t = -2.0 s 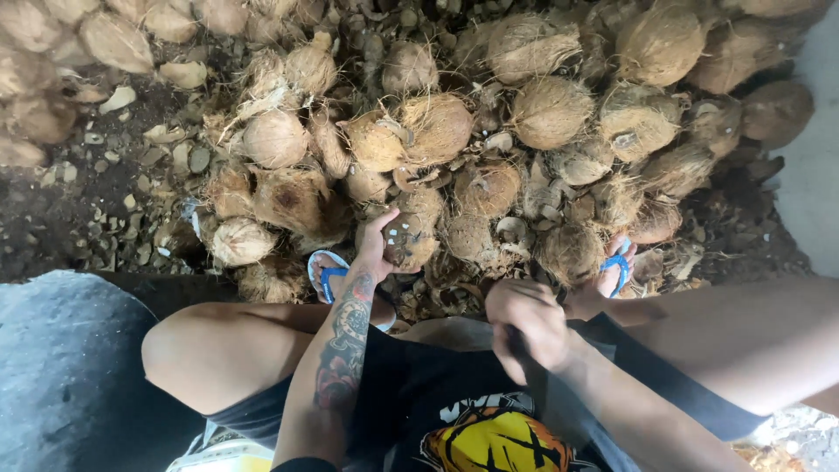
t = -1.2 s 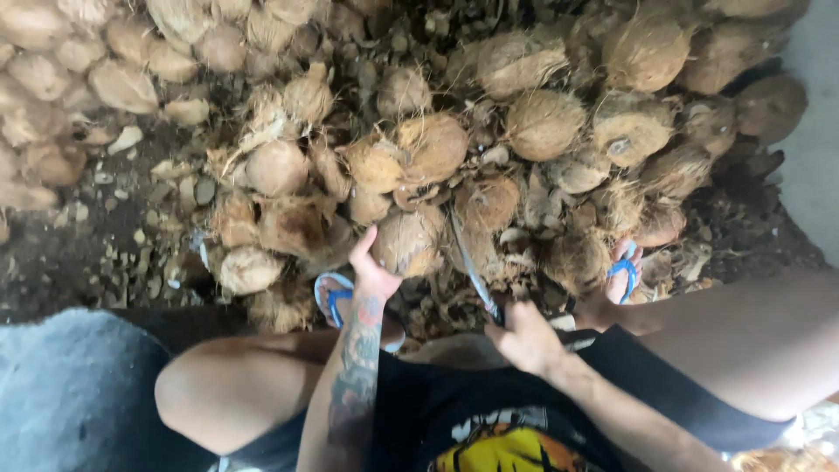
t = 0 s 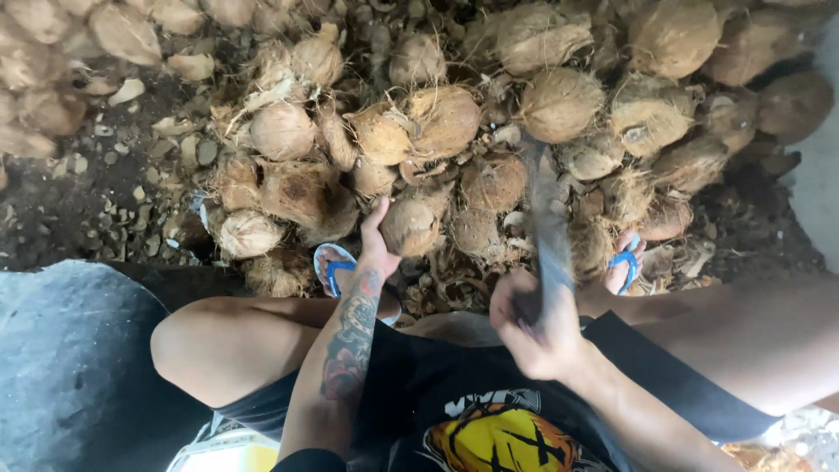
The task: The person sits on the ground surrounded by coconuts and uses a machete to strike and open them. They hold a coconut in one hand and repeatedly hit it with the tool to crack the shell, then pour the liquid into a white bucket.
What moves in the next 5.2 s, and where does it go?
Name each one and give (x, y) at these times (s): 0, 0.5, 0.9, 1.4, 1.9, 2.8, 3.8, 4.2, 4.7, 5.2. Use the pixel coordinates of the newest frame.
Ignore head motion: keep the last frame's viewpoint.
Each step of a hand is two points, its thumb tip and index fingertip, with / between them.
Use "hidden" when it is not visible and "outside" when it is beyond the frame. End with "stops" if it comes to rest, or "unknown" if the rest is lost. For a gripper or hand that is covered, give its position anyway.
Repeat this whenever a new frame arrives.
machete with curved blade: (548, 243) (499, 238) (493, 288) (503, 291) (484, 282) (472, 292) (697, 320) (492, 257) (450, 270) (437, 266)
small brown coconut: (410, 227) (399, 222) (412, 226) (418, 232) (414, 237) (428, 229) (410, 230) (414, 235) (410, 230) (397, 214)
left hand: (387, 199)/(402, 200) (363, 197)/(407, 190) (381, 202)/(397, 197) (403, 207)/(405, 202) (403, 225)/(407, 224) (438, 217)/(436, 197) (400, 203)/(399, 199) (397, 206)/(414, 202) (388, 217)/(408, 202) (376, 204)/(371, 187)
right hand: (498, 317)/(501, 328) (486, 291)/(491, 314) (489, 319)/(496, 343) (491, 314)/(502, 344) (483, 312)/(491, 333) (467, 345)/(480, 364) (481, 342)/(497, 360) (490, 307)/(501, 334) (481, 333)/(487, 336) (446, 318)/(460, 338)

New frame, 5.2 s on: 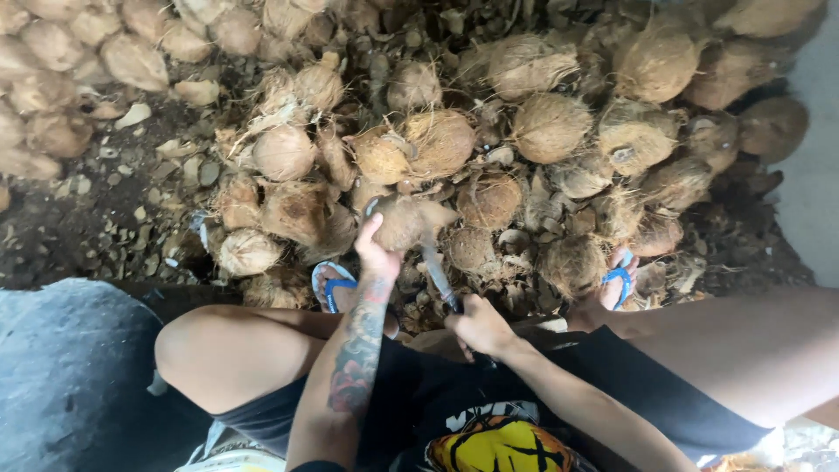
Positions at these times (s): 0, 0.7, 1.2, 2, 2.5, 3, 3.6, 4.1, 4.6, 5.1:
machete with curved blade: (438, 275) (471, 267) (464, 262) (442, 283) (473, 127) hidden hidden hidden hidden hidden
small brown coconut: (400, 224) (399, 233) (402, 231) (408, 238) (400, 247) (347, 197) (37, 344) (190, 324) (212, 316) (203, 329)
left hand: (380, 214)/(375, 197) (380, 206)/(394, 198) (377, 204)/(412, 200) (387, 215)/(400, 213) (378, 224)/(394, 225) (314, 181)/(322, 171) outside/(38, 331) (195, 316)/(190, 324) (215, 319)/(204, 321) (49, 312)/(61, 307)
right hand: (446, 328)/(460, 348) (474, 322)/(489, 322) (470, 317)/(484, 315) (483, 332)/(484, 319) (478, 179)/(495, 165) (415, 148)/(416, 126) (22, 326)/(27, 321) (167, 296)/(177, 287) (166, 295)/(179, 287) (152, 161)/(148, 162)

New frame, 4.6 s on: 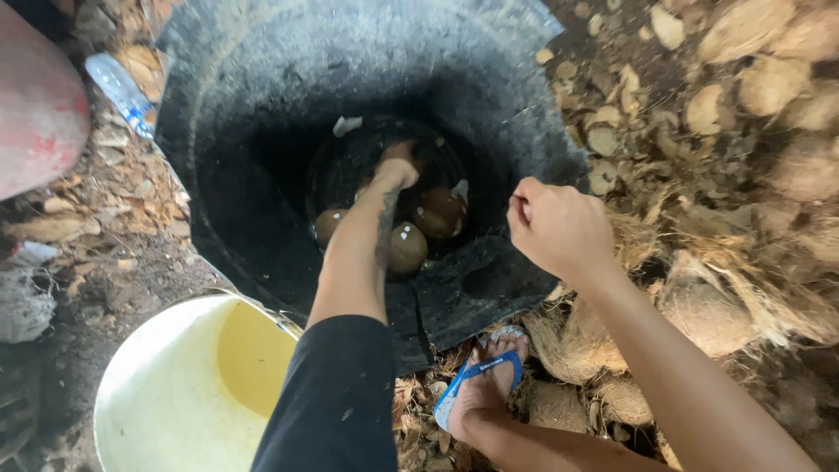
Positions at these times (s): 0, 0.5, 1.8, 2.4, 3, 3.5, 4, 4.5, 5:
pale fibrous coconut: (550, 263) (550, 263) (584, 249) outside outside outside outside outside outside
left hand: (422, 163)/(415, 144) (497, 64)/(498, 69) (657, 354)/(636, 333) outside outside/(626, 421) outside/(649, 459) outside outside outside
right hand: (517, 205)/(523, 211) (765, 230)/(758, 218) outside outside outside outside outside outside outside

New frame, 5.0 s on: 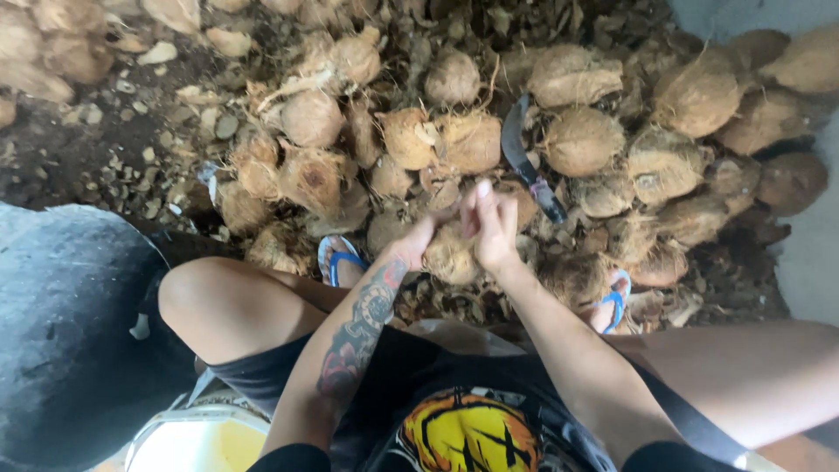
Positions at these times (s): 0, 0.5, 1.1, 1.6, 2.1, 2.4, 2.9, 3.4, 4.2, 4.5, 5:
machete with curved blade: (522, 160) (522, 160) (522, 160) (522, 160) (522, 160) (522, 160) (522, 160) (512, 122) (506, 101) (519, 154) (552, 234)
pale fibrous coconut: (454, 253) (464, 250) (471, 203) (467, 237) (441, 211) (444, 221) (453, 208) (373, 192) (388, 190) (415, 203) (424, 224)
left hand: (466, 205)/(476, 219) (476, 234)/(500, 204) (463, 150)/(463, 165) (468, 195)/(485, 192) (419, 177)/(451, 188) (436, 180)/(433, 200) (436, 180)/(451, 179) (339, 182)/(368, 172) (357, 169)/(379, 163) (383, 169)/(414, 170) (405, 189)/(432, 196)
right hand: (485, 180)/(465, 222) (594, 108)/(538, 147) (436, 177)/(452, 183) (550, 109)/(532, 191) (779, 126)/(722, 96) (436, 222)/(446, 207) (562, 140)/(549, 149) outside (498, 140)/(523, 116) (527, 211)/(543, 192) (507, 292)/(506, 292)

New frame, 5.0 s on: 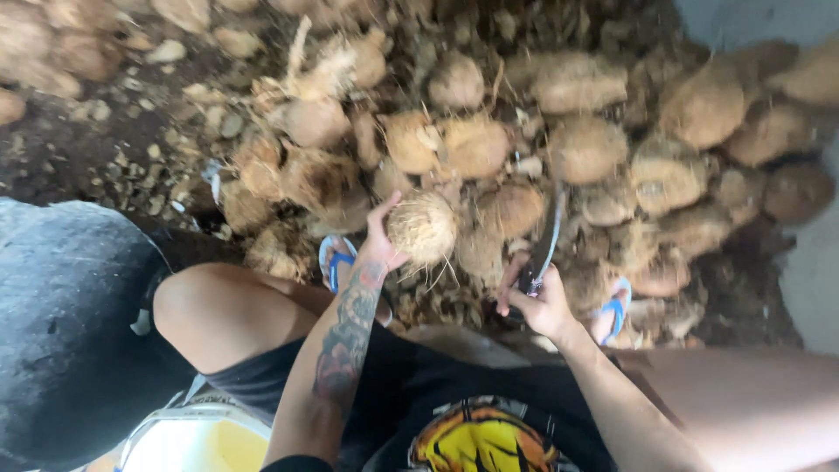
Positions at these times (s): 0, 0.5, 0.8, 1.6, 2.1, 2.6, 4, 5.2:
machete with curved blade: (548, 240) (467, 285) (651, 445) (458, 284) (478, 303) (470, 301) (501, 286) (717, 376)
left hand: (403, 193)/(430, 201) (418, 204)/(430, 210) (416, 199)/(426, 212) (414, 214)/(430, 225) (405, 208)/(422, 213) (407, 214)/(418, 212) (394, 213)/(410, 211) (408, 213)/(415, 210)
right hand: (503, 298)/(501, 298) (480, 347)/(491, 352) (485, 353)/(488, 355) (477, 352)/(486, 362) (477, 337)/(491, 345) (466, 332)/(471, 339) (491, 339)/(501, 362) (497, 335)/(497, 340)

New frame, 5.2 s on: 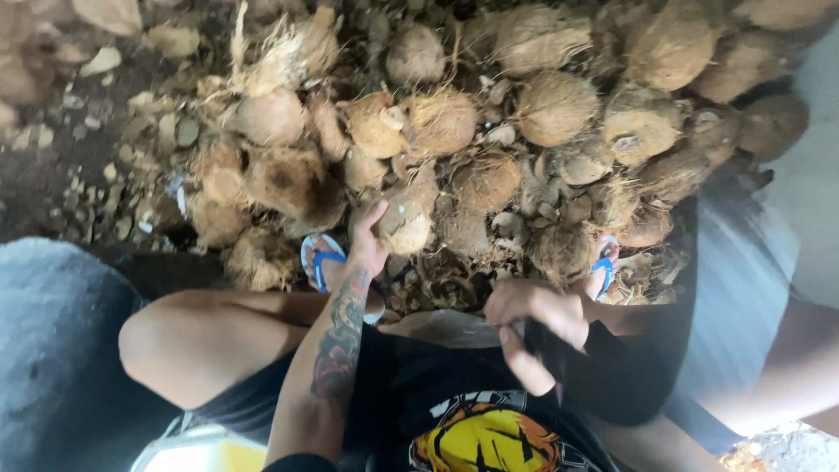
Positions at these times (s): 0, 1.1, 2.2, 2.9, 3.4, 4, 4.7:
machete with curved blade: (708, 328) (513, 271) (570, 279) (447, 264) (452, 272) (454, 268) (509, 279)
right hand: (485, 319)/(486, 323) (491, 323)/(498, 337) (491, 318)/(495, 333) (460, 320)/(469, 312) (462, 319)/(470, 322) (465, 315)/(482, 335) (475, 339)/(489, 351)

